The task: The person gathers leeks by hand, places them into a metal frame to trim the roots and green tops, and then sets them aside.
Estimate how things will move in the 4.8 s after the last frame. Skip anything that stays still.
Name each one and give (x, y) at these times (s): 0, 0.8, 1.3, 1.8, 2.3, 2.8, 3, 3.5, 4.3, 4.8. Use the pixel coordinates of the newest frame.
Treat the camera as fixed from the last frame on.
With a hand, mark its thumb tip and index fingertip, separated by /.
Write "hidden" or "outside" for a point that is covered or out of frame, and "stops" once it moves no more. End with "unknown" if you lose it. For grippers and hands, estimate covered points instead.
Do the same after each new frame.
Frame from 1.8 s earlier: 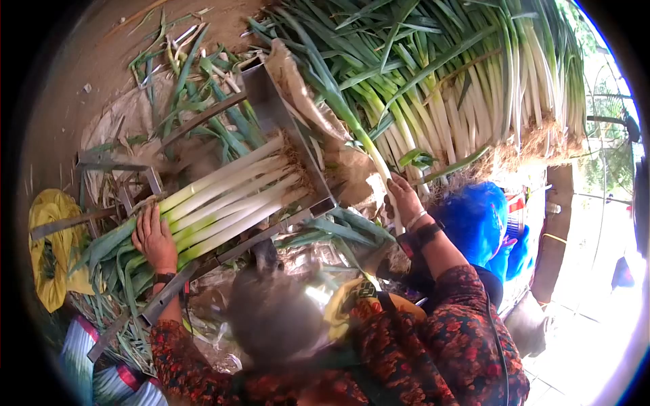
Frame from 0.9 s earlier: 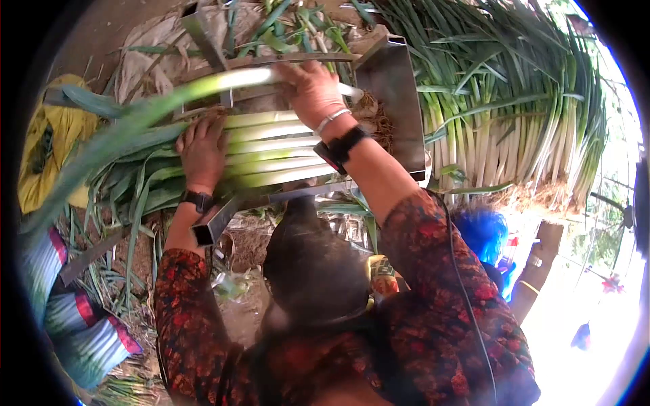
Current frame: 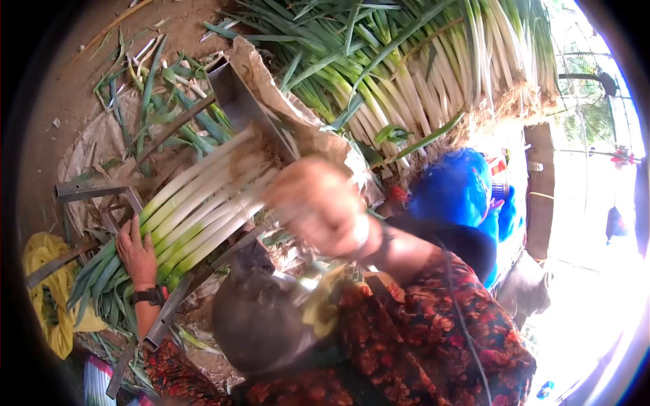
leek: hidden (356, 87) (327, 85) (87, 220) (142, 192) (150, 189) (147, 189) (147, 192) (140, 203) (142, 199)
left hand: (144, 236)/(134, 215) (144, 235)/(134, 215) (144, 237)/(127, 219) (145, 236)/(128, 222) (144, 237)/(126, 221) (119, 213)/(108, 204) (120, 211)/(116, 206) (113, 194)/(100, 188) (84, 266)/(85, 278) (65, 268)/(63, 265)
right hand: (285, 215)/(276, 203) (359, 143)/(363, 143) (365, 239)/(349, 212) (136, 202)/(117, 186) (184, 175)/(188, 154) (188, 174)/(185, 156) stops

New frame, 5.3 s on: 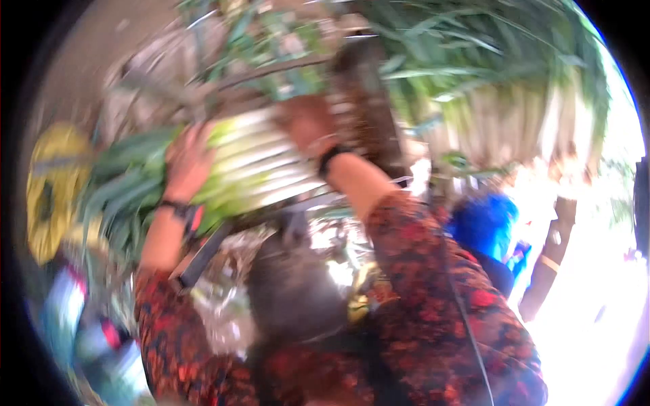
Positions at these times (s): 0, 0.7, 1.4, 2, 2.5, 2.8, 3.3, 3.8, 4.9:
leek: hidden hidden (443, 124) (491, 207) (124, 139) (199, 111) (208, 111) stops
right hand: (275, 120)/(284, 111) (480, 138)/(488, 135) (400, 175)/(396, 179) (473, 293)/(447, 263) (188, 144)/(177, 113) (256, 105)/(255, 94) (397, 35)/(392, 18) (468, 136)/(483, 137) (426, 218)/(426, 193)

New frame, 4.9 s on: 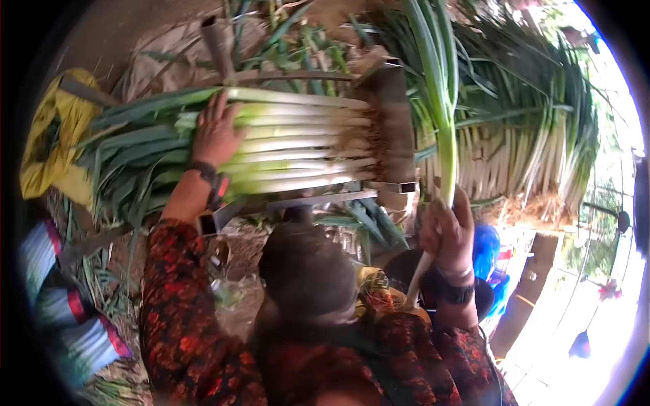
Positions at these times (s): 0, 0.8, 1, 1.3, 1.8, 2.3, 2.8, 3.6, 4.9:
leek: (447, 142) (237, 87) (233, 88) (233, 88) (239, 88) (261, 84) (498, 198) (498, 198) hidden
leek: hidden hidden hidden hidden hidden hidden hidden (440, 143) (205, 164)
left hand: (242, 126)/(236, 102) (243, 127)/(238, 103) (233, 120)/(227, 97) (227, 92)/(214, 84) (232, 83)/(216, 83) (220, 73)/(196, 77) (484, 276)/(496, 257) (467, 226)/(468, 212) (200, 179)/(196, 175)
right hand: (434, 205)/(434, 187) (314, 95)/(315, 82) (311, 95)/(314, 80) (312, 98)/(315, 81) (308, 97)/(314, 81) (304, 123)/(311, 110) (422, 194)/(418, 194) (420, 186)/(416, 189) (358, 155)/(358, 151)

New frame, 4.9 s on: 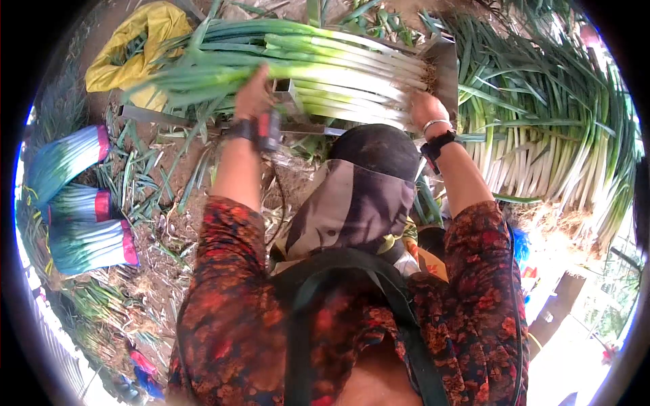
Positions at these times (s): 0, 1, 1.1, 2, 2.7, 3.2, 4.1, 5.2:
leek: (284, 74) (275, 103) (273, 101) (280, 110) hidden hidden hidden hidden
thin leek: hidden hidden hidden hidden (453, 126) (451, 102) stops
leek: hidden hidden hidden hidden hidden (482, 135) (489, 149) (302, 26)
left hand: (277, 81)/(275, 79) (198, 98)/(208, 93) (193, 92)/(201, 92) (188, 88)/(185, 92) (510, 142)/(510, 133) (501, 140)/(502, 132) (507, 159)/(499, 165) (281, 11)/(275, 22)
right hand: (411, 104)/(412, 103) (394, 128)/(404, 107) (392, 127)/(404, 107) (391, 128)/(400, 106) (401, 191)/(400, 176) (479, 172)/(488, 176) (455, 288)/(471, 260) (412, 46)/(409, 36)

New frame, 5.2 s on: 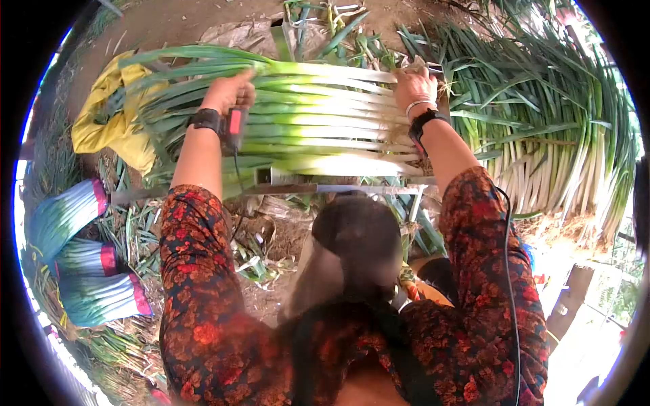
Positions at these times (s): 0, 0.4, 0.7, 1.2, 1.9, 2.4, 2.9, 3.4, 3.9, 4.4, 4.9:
leek: (279, 69) (285, 84) (291, 79) (284, 74) (284, 74) (284, 74) (284, 74) (284, 74) hidden hidden hidden
bunch of leeks: hidden hidden hidden hidden (485, 167) (504, 164) (502, 222) (525, 230) (237, 87) (290, 120) (294, 105)
left hand: (251, 67)/(247, 79) (283, 80)/(273, 71) (275, 70)/(272, 57) (530, 217)/(530, 215) (507, 203)/(507, 200) (492, 193)/(482, 196) (493, 231)/(484, 238) (542, 171)/(536, 165) (209, 86)/(208, 77) (290, 131)/(286, 113) (282, 112)/(278, 103)
right hand: (398, 84)/(393, 71) (390, 89)/(389, 81) (398, 95)/(398, 72) (470, 211)/(468, 213) (485, 211)/(493, 210) (483, 211)/(475, 210) (477, 304)/(463, 298) (474, 384)/(474, 359) (404, 162)/(406, 124) (404, 146)/(401, 132) (394, 177)/(392, 153)

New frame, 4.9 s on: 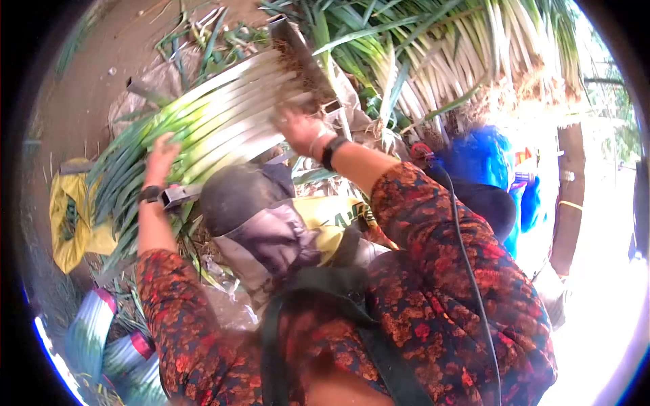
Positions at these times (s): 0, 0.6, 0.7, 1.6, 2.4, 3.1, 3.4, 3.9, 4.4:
thin leek: (331, 68) (331, 68) (331, 68) (355, 69) (441, 107) (201, 162) (203, 165) (192, 165) (192, 165)
leek: (391, 56) (397, 60) (395, 59) (391, 67) (453, 159) (193, 152) (197, 154) (187, 154) (187, 154)
left hand: (174, 141)/(171, 136) (358, 72)/(360, 69) (358, 61)/(360, 60) (363, 94)/(366, 82) (441, 104)/(479, 83) (187, 158)/(176, 137) (191, 154)/(186, 139) (140, 125)/(135, 108) (391, 95)/(392, 97)
right hand: (292, 133)/(277, 114) (379, 107)/(383, 108) (372, 105)/(378, 110) (404, 137)/(397, 126) (502, 314)/(485, 278) (265, 108)/(271, 85) (263, 108)/(269, 86) (297, 176)/(291, 164) (409, 119)/(412, 120)

